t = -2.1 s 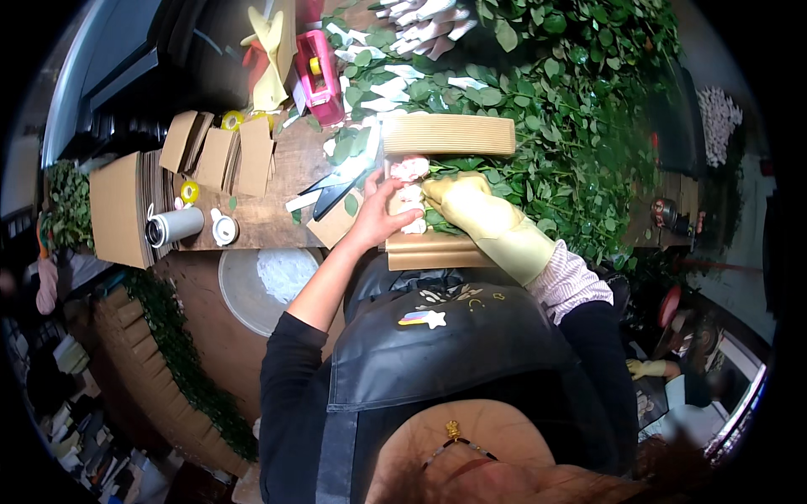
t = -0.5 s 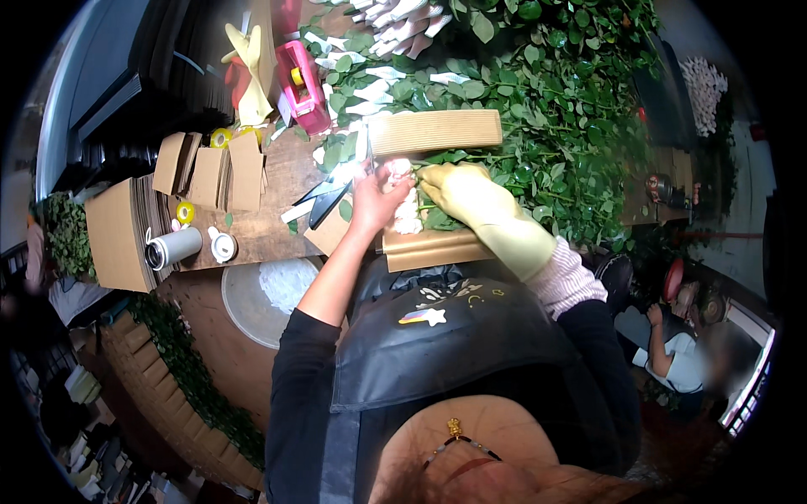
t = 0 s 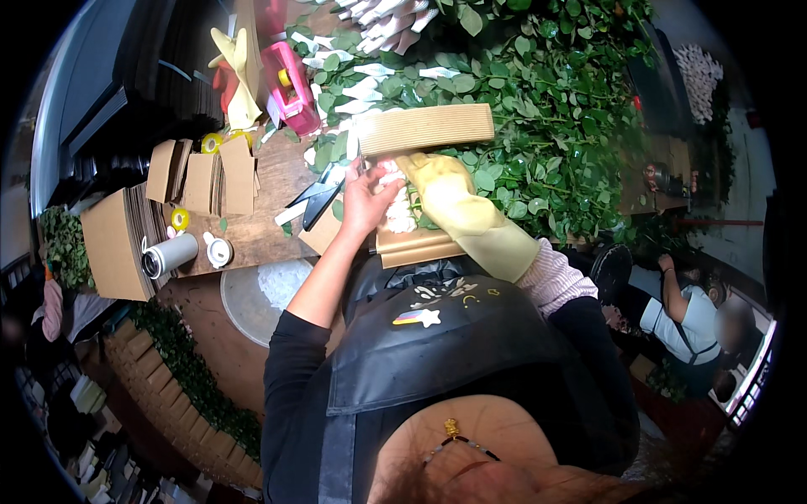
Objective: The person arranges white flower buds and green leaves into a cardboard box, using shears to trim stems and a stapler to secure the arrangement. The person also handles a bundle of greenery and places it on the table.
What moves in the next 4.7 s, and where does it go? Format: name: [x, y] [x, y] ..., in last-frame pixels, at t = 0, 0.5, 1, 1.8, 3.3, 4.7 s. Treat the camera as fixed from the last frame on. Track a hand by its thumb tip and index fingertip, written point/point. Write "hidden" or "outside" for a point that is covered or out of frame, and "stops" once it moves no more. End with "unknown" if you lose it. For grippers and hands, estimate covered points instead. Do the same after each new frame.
corrugated cardboard wrapper: [425, 130] [425, 130] [438, 183] [431, 166] [423, 160] [482, 159]
small cardboard divider: [237, 175] [237, 175] [237, 175] [237, 175] [333, 194] [404, 174]
left hand: [400, 185]/[387, 177] [398, 180]/[386, 177] [379, 171]/[375, 152] [429, 211]/[425, 159] [423, 200]/[424, 164] [388, 216]/[390, 200]
right hand: [421, 182]/[402, 157] [487, 220]/[491, 236] [520, 226]/[496, 229] [423, 217]/[424, 204] [362, 216]/[347, 186] [551, 79]/[540, 60]

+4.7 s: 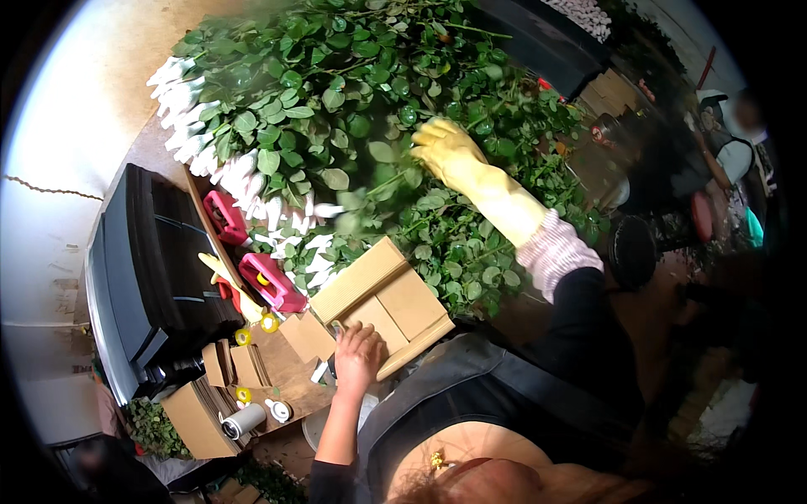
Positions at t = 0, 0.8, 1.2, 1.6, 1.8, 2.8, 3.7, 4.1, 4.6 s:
long-stemmed pale rose: [288, 243] [381, 348] [382, 352] stops
long-stemmed pale rose: hidden hidden [286, 270] [388, 342] stops
long-stemmed pale rose: hidden hidden hidden hidden hidden [305, 230] [372, 335] stops
long-stemmed pale rose: hidden hidden hidden hidden hidden hidden hidden [329, 239] [364, 317]
left hand: [381, 347]/[376, 335] [390, 354]/[380, 328] [389, 358]/[384, 346] [393, 357]/[384, 333] [388, 356]/[382, 333] [386, 344]/[381, 335] [386, 345]/[372, 323] [371, 336]/[366, 325] [378, 331]/[356, 312]
right hand: [435, 158]/[417, 149] [435, 215]/[429, 206] [413, 196]/[393, 194] [474, 284]/[471, 278] [445, 240]/[442, 228] [431, 175]/[418, 164] [480, 268]/[458, 243] [422, 169]/[410, 159] [475, 241]/[461, 243]

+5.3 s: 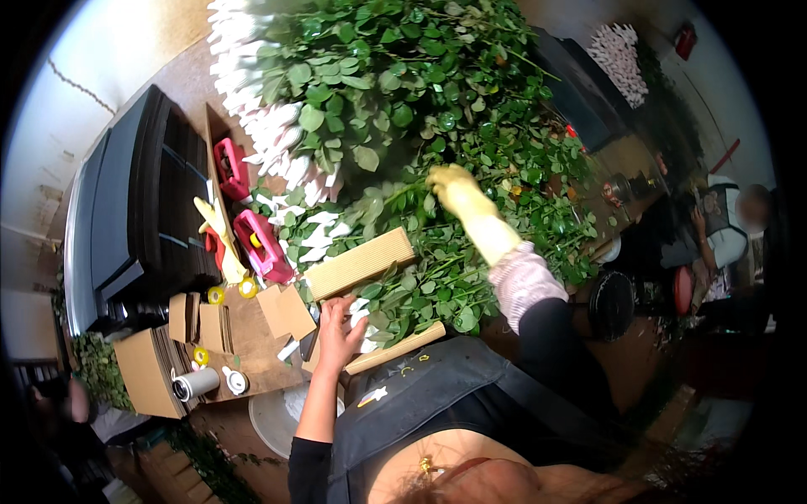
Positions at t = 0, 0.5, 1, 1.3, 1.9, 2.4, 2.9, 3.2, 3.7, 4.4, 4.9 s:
long-stemmed pale rose: [337, 231] [351, 307] [339, 318] [321, 315] [339, 302] stops
white mesh bud sleeves: hidden [347, 310] [347, 310] [347, 310] [312, 320] [327, 321] [314, 335] [306, 326] [321, 340] [333, 346] [341, 351]
left hand: [365, 321]/[352, 298] [370, 316]/[358, 291] [375, 310]/[362, 288] [378, 311]/[362, 292] [311, 319]/[324, 325] [348, 301]/[355, 311] [334, 320]/[333, 331] [313, 320]/[319, 325] [342, 329]/[345, 340] [359, 346]/[346, 339] [366, 338]/[368, 346]
right hand: [443, 189]/[432, 183] [483, 269]/[465, 256] [410, 317]/[401, 297] [389, 287]/[389, 275] [390, 286]/[392, 273] [388, 290]/[391, 275] [391, 301]/[392, 278] [394, 303]/[393, 278] [399, 318]/[388, 274] [398, 337]/[401, 326] [390, 320]/[408, 317]

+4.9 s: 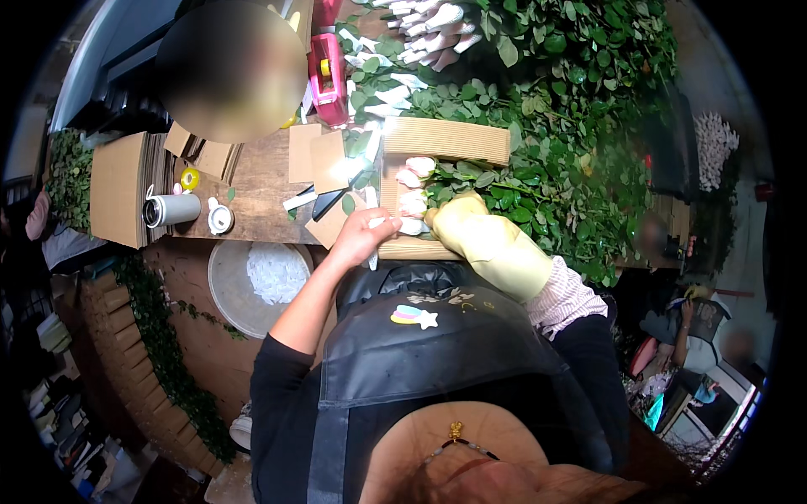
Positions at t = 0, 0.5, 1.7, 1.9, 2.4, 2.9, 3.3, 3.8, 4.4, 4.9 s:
white mesh bud sleeves: [376, 224] [239, 311] hidden hidden hidden hidden hidden hidden hidden hidden
left hand: [399, 223]/[394, 232] [302, 287]/[286, 276] [411, 225]/[398, 187] [412, 227]/[398, 186] [408, 227]/[403, 194] [410, 209]/[405, 197] [403, 205]/[388, 181] [411, 193]/[397, 177] [410, 197]/[399, 181] [341, 176]/[322, 170]
right hand: [429, 216]/[442, 222] [429, 223]/[425, 217] [434, 226]/[437, 220] [431, 202]/[441, 203] [428, 206]/[433, 205] [444, 207]/[452, 182] [434, 197]/[432, 194] [438, 196]/[437, 191] [435, 189]/[422, 162] [463, 188]/[456, 164]

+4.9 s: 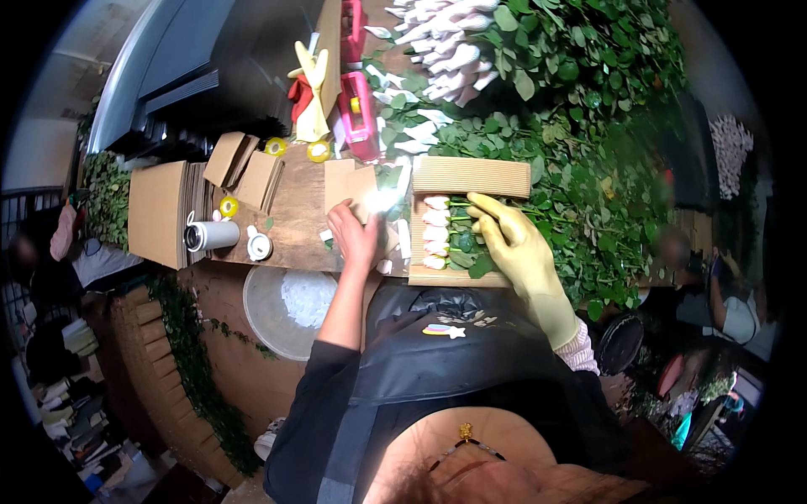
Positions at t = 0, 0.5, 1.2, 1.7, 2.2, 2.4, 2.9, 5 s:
corrugated cardboard wrapper: [470, 179] [470, 179] [467, 190] [468, 233] [465, 224] [462, 224] [465, 226] [456, 223]
black and silver stapler: [373, 230] [373, 230] [373, 230] [373, 230] [373, 230] [373, 230] [373, 230] [364, 251]
small cardboard divider: [362, 194] [435, 222] [449, 235] [449, 228] [442, 204] [442, 204] hidden hidden
left hand: [372, 210]/[354, 205] [419, 241]/[415, 232] [444, 261]/[445, 202] [439, 239]/[441, 204] [441, 260]/[457, 240] [446, 256]/[458, 238] [446, 248]/[444, 241] [382, 256]/[380, 252]
right hand: [485, 221]/[477, 198] [462, 239]/[458, 228] [479, 266]/[487, 283] [474, 271]/[472, 233] [469, 219]/[471, 208] [460, 166]/[462, 133] [462, 238]/[457, 231] [480, 245]/[460, 221]

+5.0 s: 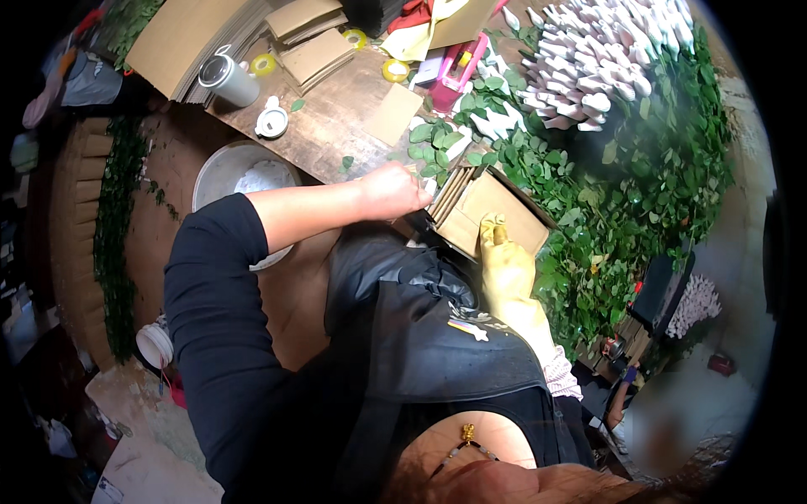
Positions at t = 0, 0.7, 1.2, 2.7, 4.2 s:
corrugated cardboard wrapper: [489, 217] [494, 218] [510, 229] [517, 236] [528, 224]
black and silver stapler: [427, 189] [451, 165] [393, 156] [510, 277] [423, 163]
left hand: [403, 202]/[404, 197] [451, 145]/[456, 143] [404, 187]/[394, 155] [486, 262]/[519, 233] [447, 91]/[433, 98]
right hand: [497, 247]/[492, 217] [495, 250]/[492, 223] [455, 283]/[488, 228] [515, 304]/[522, 295] [528, 290]/[534, 269]

